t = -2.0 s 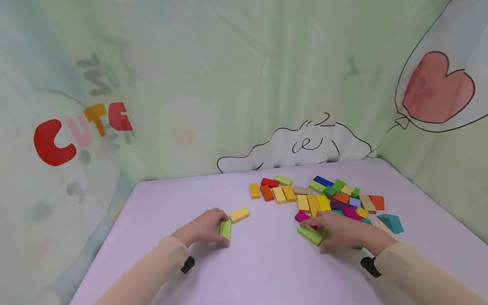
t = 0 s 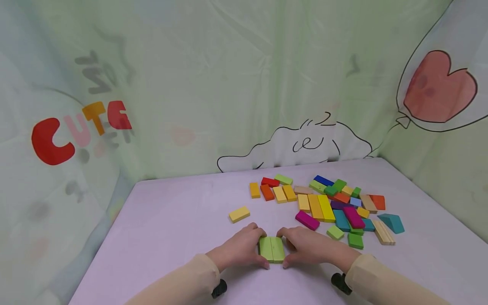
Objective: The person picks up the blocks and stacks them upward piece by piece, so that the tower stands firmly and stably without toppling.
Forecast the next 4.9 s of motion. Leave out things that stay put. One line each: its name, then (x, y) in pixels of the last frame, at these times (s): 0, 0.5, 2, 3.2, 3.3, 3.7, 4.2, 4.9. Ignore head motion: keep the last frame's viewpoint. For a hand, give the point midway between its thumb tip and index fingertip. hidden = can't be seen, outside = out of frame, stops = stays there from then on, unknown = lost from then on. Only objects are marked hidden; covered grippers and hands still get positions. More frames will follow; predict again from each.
pale yellow block: (239, 214) (239, 214) (239, 237) (257, 248) stops
magenta block: (307, 220) (307, 220) (297, 247) (291, 246) (291, 246) (290, 246) (290, 245) (291, 249)
left hand: (279, 251) (271, 234) (254, 239) (275, 252) (275, 252) (275, 251) (273, 251) (267, 251)
right hand: (290, 251) (298, 239) (309, 249) (293, 252) (292, 252) (292, 251) (293, 245) (288, 199)

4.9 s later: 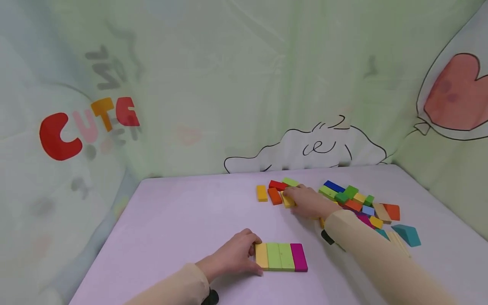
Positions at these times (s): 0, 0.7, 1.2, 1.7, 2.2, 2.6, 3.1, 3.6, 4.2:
pale yellow block: (287, 200) (282, 230) (269, 234) (266, 236) stops
golden yellow block: (298, 198) (298, 198) (298, 198) (298, 198) (298, 198) (298, 198) (298, 198) (292, 206) (289, 229)
right hand: (297, 203) (296, 229) (287, 235) (285, 238) (284, 237) (287, 228) (307, 201) (300, 209) (306, 229)

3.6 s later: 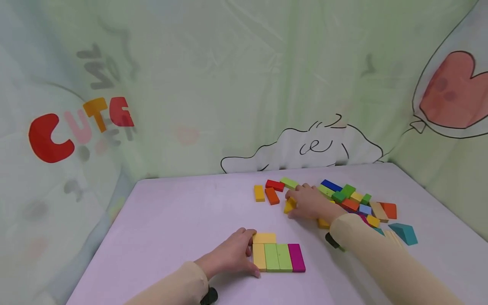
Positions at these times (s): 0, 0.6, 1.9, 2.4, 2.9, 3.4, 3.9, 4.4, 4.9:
golden yellow block: (290, 206) (286, 229) (287, 239) stops
orange block: (272, 196) (272, 196) (272, 196) (272, 196) (272, 196) (272, 196) (273, 196) (277, 210) (277, 223)
right hand: (297, 208) (303, 229) (303, 237) (306, 246) (306, 244) (288, 204) (290, 204) (296, 212) (298, 228)

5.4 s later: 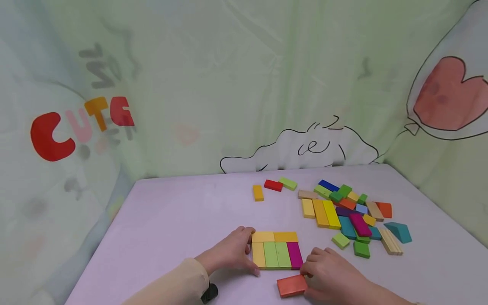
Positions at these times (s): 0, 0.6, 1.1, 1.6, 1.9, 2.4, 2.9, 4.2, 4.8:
orange block: (292, 286) (267, 277) stops
golden yellow block: (258, 192) (258, 192) (258, 192) (258, 192) (258, 192) (258, 192) (259, 200) (304, 264) (300, 276)
right hand: (312, 286) (290, 281) (293, 281) (292, 277) (293, 241) (275, 200) (276, 209) (322, 265) (319, 280)

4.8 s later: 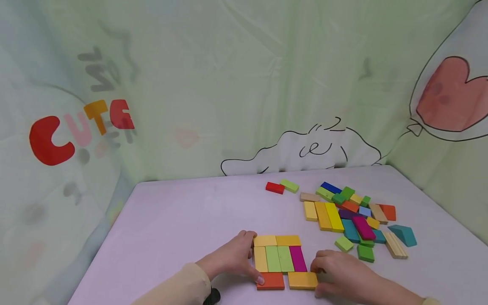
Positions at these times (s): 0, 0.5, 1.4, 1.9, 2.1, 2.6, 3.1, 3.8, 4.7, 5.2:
left hand: (272, 256) (272, 256) (272, 256) (272, 256) (272, 256) (272, 255) (272, 256) (272, 256) (269, 257) (263, 262)
right hand: (322, 285) (317, 283) (316, 285) (314, 267) (305, 240) (299, 243) (300, 244) (315, 259) (322, 273) (319, 274)

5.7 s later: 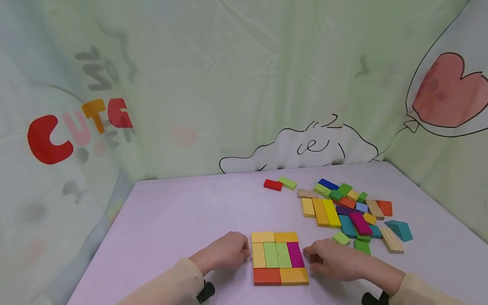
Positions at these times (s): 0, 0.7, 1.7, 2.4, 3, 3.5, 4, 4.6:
red block: (272, 185) (272, 185) (272, 185) (272, 185) (272, 184) (271, 196) (275, 214) (272, 244)
left hand: (261, 253) (273, 248) (266, 252) (280, 254) stops
right hand: (316, 263) (305, 238) (306, 239) (306, 239) (287, 188) (283, 198) (288, 215) (285, 245)

